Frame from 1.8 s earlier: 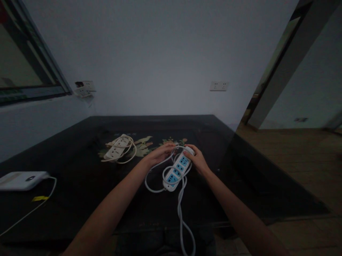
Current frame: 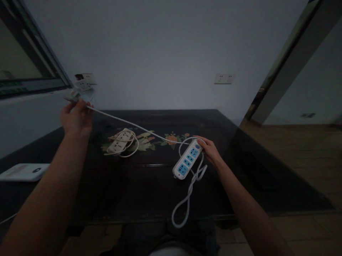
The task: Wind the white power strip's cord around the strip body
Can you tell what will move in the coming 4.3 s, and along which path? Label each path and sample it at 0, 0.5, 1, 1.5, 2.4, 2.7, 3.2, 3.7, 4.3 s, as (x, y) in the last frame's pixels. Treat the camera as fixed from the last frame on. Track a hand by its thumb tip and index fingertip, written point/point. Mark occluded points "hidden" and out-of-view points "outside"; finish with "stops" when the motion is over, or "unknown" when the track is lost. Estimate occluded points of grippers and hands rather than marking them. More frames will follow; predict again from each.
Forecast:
white power strip with blue sockets and cord: (187, 160) (186, 160) (184, 161) (185, 160) (186, 156) (180, 153) (171, 150) (168, 151) (166, 151)
right hand: (197, 140)/(194, 137) (193, 141)/(190, 140) (190, 140)/(187, 140) (186, 122)/(185, 125) (199, 129)/(200, 131) (216, 132)/(217, 134) (260, 132)/(259, 135) (230, 131)/(231, 129) (191, 146)/(187, 145)

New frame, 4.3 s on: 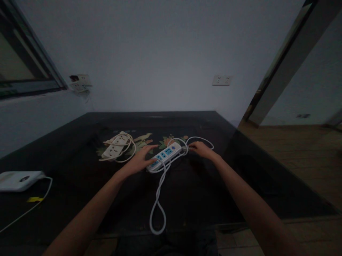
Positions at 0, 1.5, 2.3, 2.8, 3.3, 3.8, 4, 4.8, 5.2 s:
white power strip with blue sockets and cord: (165, 156) (168, 156) (163, 157) (171, 154) (174, 154) (175, 153) stops
left hand: (156, 159)/(159, 147) (173, 147)/(175, 142) unknown
right hand: (190, 150)/(186, 149) (187, 145)/(187, 147) (194, 144)/(193, 142) (203, 143)/(202, 143) (206, 141)/(205, 139) (172, 153)/(175, 157) (169, 151)/(174, 151) (166, 147)/(169, 148) (163, 163)/(168, 162)

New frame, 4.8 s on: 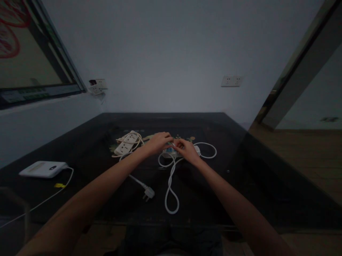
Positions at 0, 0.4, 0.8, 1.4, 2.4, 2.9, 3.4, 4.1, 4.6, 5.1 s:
left hand: (171, 146)/(172, 143) (166, 138)/(163, 136) (145, 122)/(141, 121) (123, 100)/(119, 103) (148, 131)/(147, 122) (115, 118)/(113, 118) (118, 116)/(121, 121) (140, 127)/(138, 106) (139, 122)/(139, 114) unknown
right hand: (173, 147)/(175, 147) (170, 161)/(175, 161) (171, 159)/(173, 162) (173, 158)/(173, 159) (160, 116)/(160, 117) (167, 137)/(168, 143) (166, 114)/(157, 125) (158, 93)/(155, 99) (139, 117)/(144, 111) (176, 161)/(172, 162)

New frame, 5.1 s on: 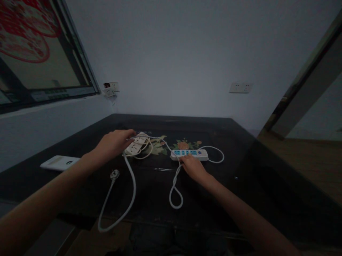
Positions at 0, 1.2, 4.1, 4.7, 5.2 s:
right hand: (184, 164)/(180, 164) (187, 159)/(184, 159) (185, 163)/(188, 163) (191, 158)/(195, 158) (186, 161)/(187, 160)

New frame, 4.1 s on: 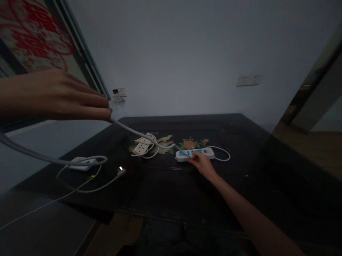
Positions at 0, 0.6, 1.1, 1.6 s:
right hand: (190, 161)/(193, 162) (197, 156)/(200, 156) (191, 160)/(192, 159) (168, 122)/(162, 117)

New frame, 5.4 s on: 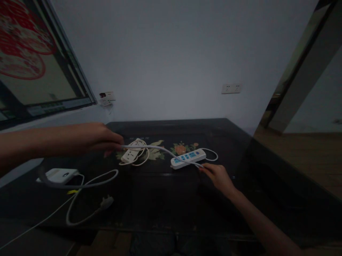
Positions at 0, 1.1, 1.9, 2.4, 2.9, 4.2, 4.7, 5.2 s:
white power strip with blue sockets and cord: (188, 159) (189, 166) (189, 172) (187, 174) (189, 173) (190, 174) (190, 174) (191, 170)
right hand: (201, 168)/(198, 170) (199, 156)/(199, 155) (115, 186)/(113, 199) (178, 120)/(173, 124) (174, 151)/(173, 148) (208, 193)/(207, 199) (204, 182)/(202, 178) (206, 180)/(203, 185)

